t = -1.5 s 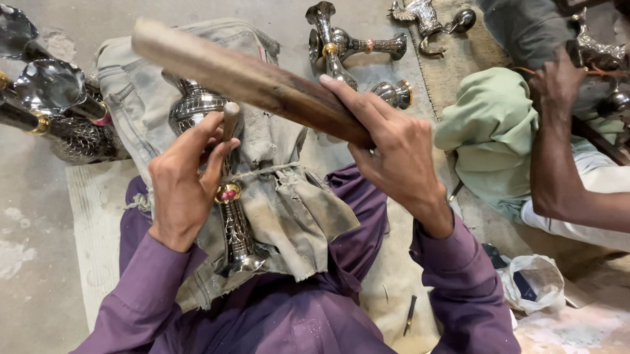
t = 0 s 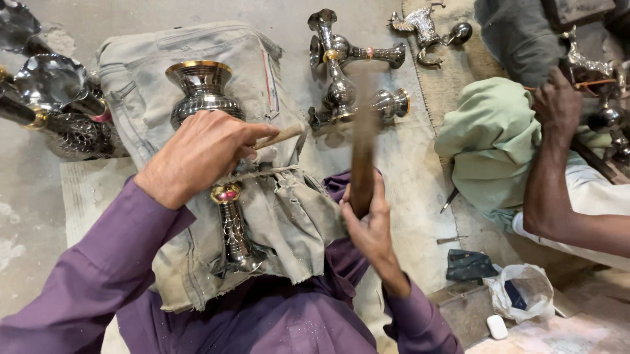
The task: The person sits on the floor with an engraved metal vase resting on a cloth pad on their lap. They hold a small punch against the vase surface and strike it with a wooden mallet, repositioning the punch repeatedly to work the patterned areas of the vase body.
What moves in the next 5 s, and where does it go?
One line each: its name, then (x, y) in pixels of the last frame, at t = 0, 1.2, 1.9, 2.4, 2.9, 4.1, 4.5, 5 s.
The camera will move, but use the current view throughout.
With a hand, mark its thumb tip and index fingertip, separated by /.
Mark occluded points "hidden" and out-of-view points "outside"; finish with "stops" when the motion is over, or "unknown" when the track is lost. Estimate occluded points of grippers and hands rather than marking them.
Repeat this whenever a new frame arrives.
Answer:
wooden mallet stick: (363, 143) (177, 72) (236, 127) (200, 156) (289, 70) (252, 99) (308, 111) (253, 74)
small metal punch: (276, 138) (188, 144) hidden hidden (203, 133) (200, 145) (204, 138) (205, 139)
left hand: (240, 142)/(274, 124) (214, 149)/(174, 136) (216, 156)/(186, 149) (218, 169)/(195, 162) (219, 151)/(193, 119) (216, 156)/(188, 134) (215, 151)/(191, 125) (213, 152)/(193, 124)
right hand: (346, 200)/(366, 160) (316, 103)/(268, 36) (292, 100)/(233, 92) (288, 113)/(240, 92) (355, 118)/(334, 62) (333, 123)/(297, 70) (351, 114)/(310, 83) (335, 120)/(311, 71)

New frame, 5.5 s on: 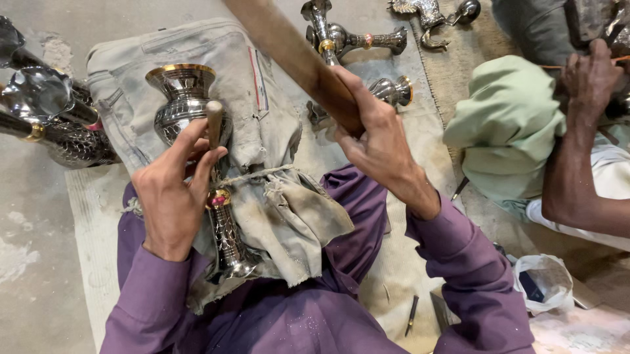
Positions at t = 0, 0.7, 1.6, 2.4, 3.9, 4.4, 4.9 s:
wooden mallet stick: (300, 61) (328, 114) (404, 180) (383, 93) (252, 96) (202, 70) (333, 78)
small metal punch: (214, 126) (250, 130) (147, 109) (240, 108) (216, 115) (210, 116) (249, 112)
left hand: (218, 147)/(204, 114) (236, 151)/(248, 120) (170, 127)/(139, 91) (238, 130)/(239, 93) (222, 123)/(204, 97) (220, 125)/(201, 97) (236, 131)/(245, 101)
right hand: (337, 125)/(329, 62) (344, 162)/(342, 122) (368, 200)/(377, 191) (343, 158)/(364, 147) (341, 110)/(315, 74) (327, 119)/(307, 74) (329, 129)/(341, 112)

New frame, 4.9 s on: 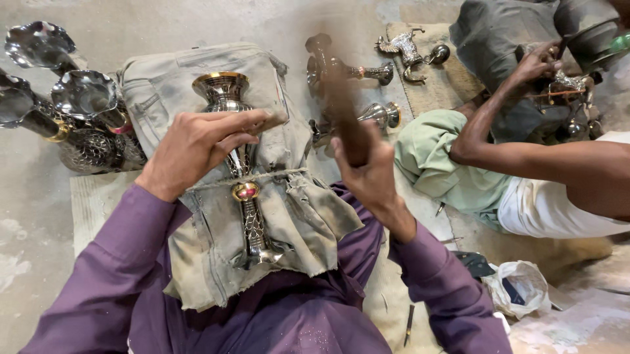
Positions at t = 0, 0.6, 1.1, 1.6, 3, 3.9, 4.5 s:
wooden mallet stick: (340, 96) (309, 131) (338, 133) (361, 124) (238, 64) (260, 91) (310, 89)
small metal punch: (264, 124) (274, 116) (278, 128) (279, 126) (226, 110) (216, 122) (210, 122)
left hand: (250, 141)/(261, 113) (258, 133)/(278, 104) (258, 137)/(283, 116) (258, 138)/(280, 114) (234, 122)/(221, 95) (236, 128)/(208, 115) (232, 125)/(202, 115)
right hand: (335, 141)/(346, 126) (341, 170)/(338, 136) (344, 165)/(357, 149) (345, 154)/(359, 140) (335, 83)/(317, 44) (313, 79)/(285, 61) (344, 83)/(317, 61)

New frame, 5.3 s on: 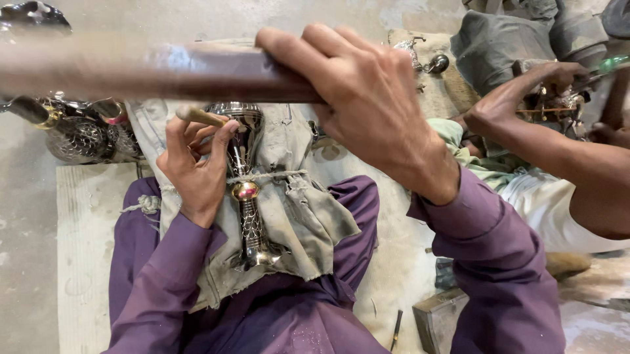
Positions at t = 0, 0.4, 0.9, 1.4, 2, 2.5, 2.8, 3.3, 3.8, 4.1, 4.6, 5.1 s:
wooden mallet stick: (197, 71) (264, 85) (263, 84) (275, 85) (350, 79) (327, 81) (302, 109) (310, 91) (301, 106) (297, 105) (289, 95) (231, 74)
small metal punch: (207, 118) (218, 115) (229, 112) (250, 110) (266, 115) (251, 110) (246, 109) (254, 120) (262, 124) (256, 123) (231, 121) (207, 120)
left hand: (230, 123)/(201, 109) (233, 121)/(205, 101) (236, 121)/(223, 95) (248, 128)/(249, 93) (256, 135)/(270, 102) (246, 128)/(256, 95) (244, 131)/(247, 97) (247, 136)/(253, 102) (254, 142)/(266, 111) (247, 138)/(253, 107) (234, 130)/(225, 104) (230, 132)/(201, 113)
right hand: (311, 72)/(266, 32) (323, 78)/(296, 56) (340, 89)/(317, 71) (353, 120)/(340, 87) (355, 132)/(361, 112) (360, 143)/(363, 113) (340, 154)/(335, 113) (357, 145)/(354, 98) (355, 140)/(351, 108) (361, 134)/(354, 100) (344, 94)/(311, 67) (303, 74)/(255, 48)

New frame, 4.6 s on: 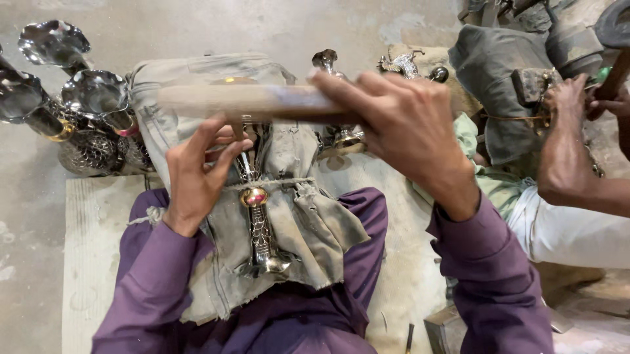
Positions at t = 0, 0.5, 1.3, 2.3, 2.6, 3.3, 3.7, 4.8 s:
wooden mallet stick: (295, 103) (240, 83) (316, 97) (242, 71) (325, 58) (397, 109) (331, 143) (314, 129)
small metal punch: (237, 131) (214, 131) (223, 127) (229, 126) (253, 119) (284, 136) (286, 151) (289, 143)
left hand: (241, 140)/(232, 114) (236, 142)/(208, 123) (233, 138)/(212, 109) (237, 140)/(221, 109) (246, 138)/(246, 103) (260, 146)/(288, 124) (266, 156)/(293, 139) (261, 146)/(288, 134)
right hand: (349, 102)/(317, 76) (309, 82)/(263, 58) (347, 101)/(322, 77) (332, 93)/(321, 61) (349, 119)/(352, 84) (353, 154)/(363, 139) (348, 171)/(356, 154) (342, 172)/(343, 143)

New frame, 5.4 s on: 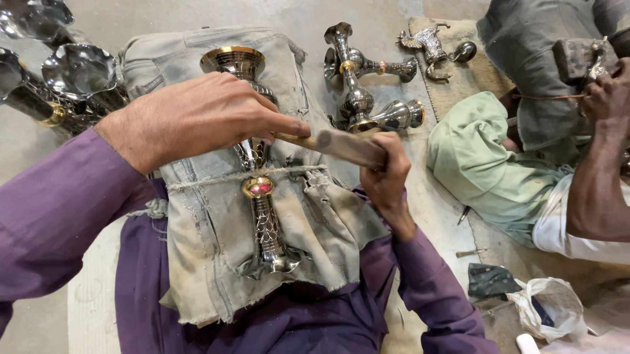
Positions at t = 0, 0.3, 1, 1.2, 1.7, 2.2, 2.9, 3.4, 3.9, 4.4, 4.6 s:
wooden mallet stick: (350, 148) (379, 179) (399, 108) (359, 80) (434, 25) (310, 60) outside (172, 15) (279, 15) (349, 76) (345, 108)
small metal punch: (297, 140) (308, 150) (292, 118) (283, 107) (249, 95) (248, 96) (226, 109) (219, 111) (249, 100) (289, 113) (283, 121)
left hand: (262, 129)/(311, 122) (269, 136)/(311, 132) (269, 130)/(293, 97) (263, 126)/(279, 92) (251, 116)/(242, 75) (252, 117)/(241, 78) (246, 125)/(215, 91) (245, 125)/(218, 103) (259, 122)/(247, 83) (272, 133)/(288, 97) (272, 134)/(285, 107)
right hand: (364, 153)/(369, 144) (370, 148)/(382, 148) (396, 136)/(417, 111) (408, 121)/(412, 91) (413, 70)/(460, 2) (381, 55)/(347, 15) (330, 57)/outside (335, 38)/outside (386, 60)/outside (385, 128)/(392, 92) (398, 129)/(396, 106)

